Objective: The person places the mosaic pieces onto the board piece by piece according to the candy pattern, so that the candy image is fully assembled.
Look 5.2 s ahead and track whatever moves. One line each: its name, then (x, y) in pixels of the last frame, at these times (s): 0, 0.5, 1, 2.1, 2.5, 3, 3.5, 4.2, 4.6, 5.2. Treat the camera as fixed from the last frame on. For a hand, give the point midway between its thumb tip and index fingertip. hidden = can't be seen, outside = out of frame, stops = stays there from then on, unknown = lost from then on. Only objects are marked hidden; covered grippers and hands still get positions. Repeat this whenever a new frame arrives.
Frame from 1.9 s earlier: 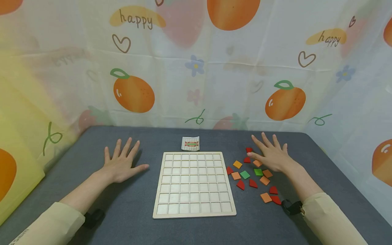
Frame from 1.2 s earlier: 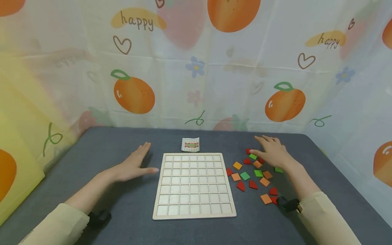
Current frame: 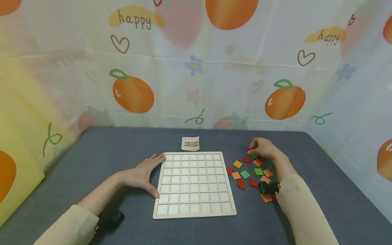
red quarter-circle tile: (249, 150) (250, 148) (245, 143) (220, 163) (220, 169) stops
right hand: (245, 151) (245, 149) (239, 145) (216, 162) (216, 165) (216, 166) (216, 167) (216, 167) (217, 162) (228, 158)

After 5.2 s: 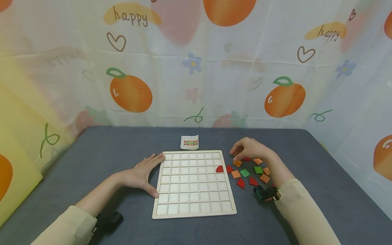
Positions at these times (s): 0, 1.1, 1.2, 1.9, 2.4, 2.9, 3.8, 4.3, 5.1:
yellow-orange square tile: (237, 163) (237, 163) (236, 162) (233, 162) (226, 164) (222, 174) (221, 176) stops
right hand: (228, 157) (232, 163) (232, 163) (229, 160) (221, 163) (217, 170) (216, 173) (216, 174) (222, 158)

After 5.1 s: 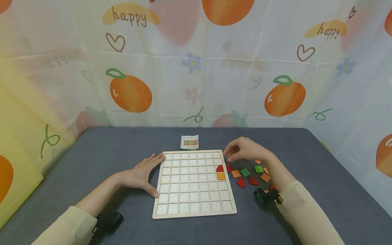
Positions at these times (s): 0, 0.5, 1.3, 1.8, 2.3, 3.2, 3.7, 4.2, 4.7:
red quarter-circle tile: hidden (247, 158) (247, 158) (246, 158) (246, 157) (230, 158) (222, 170) (221, 179) (223, 185)
right hand: (222, 158) (235, 146) (241, 157) (241, 158) (240, 158) (225, 159) (217, 169) (216, 177) (217, 181)

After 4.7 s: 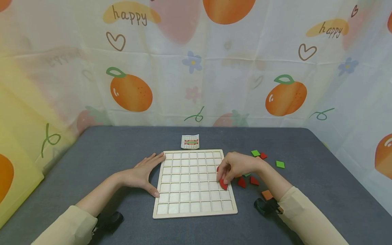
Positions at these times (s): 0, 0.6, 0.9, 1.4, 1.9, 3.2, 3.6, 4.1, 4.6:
right hand: (217, 181) (217, 181) (217, 181) (216, 182) (216, 179) (239, 144) (246, 142) (253, 148) (257, 155)

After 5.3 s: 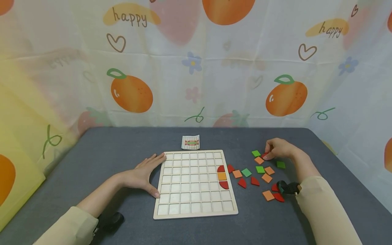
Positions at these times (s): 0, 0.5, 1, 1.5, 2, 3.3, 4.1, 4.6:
red quarter-circle tile: (265, 154) (260, 146) (242, 152) (229, 160) (223, 169) (215, 181) (213, 185) (213, 186)
right hand: (260, 156) (250, 145) (234, 149) (221, 158) (216, 166) (212, 177) (212, 183) (211, 182)

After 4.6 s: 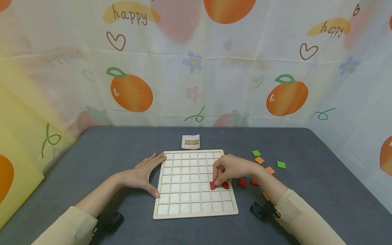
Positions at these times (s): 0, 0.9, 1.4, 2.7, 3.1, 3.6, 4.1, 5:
red quarter-circle tile: (231, 169) (231, 169) (231, 169) (231, 169) (230, 168) (231, 168) (230, 165) (219, 157)
right hand: (211, 182) (223, 155) (240, 145) (227, 164) (226, 167) (227, 168) (226, 166) (214, 158)

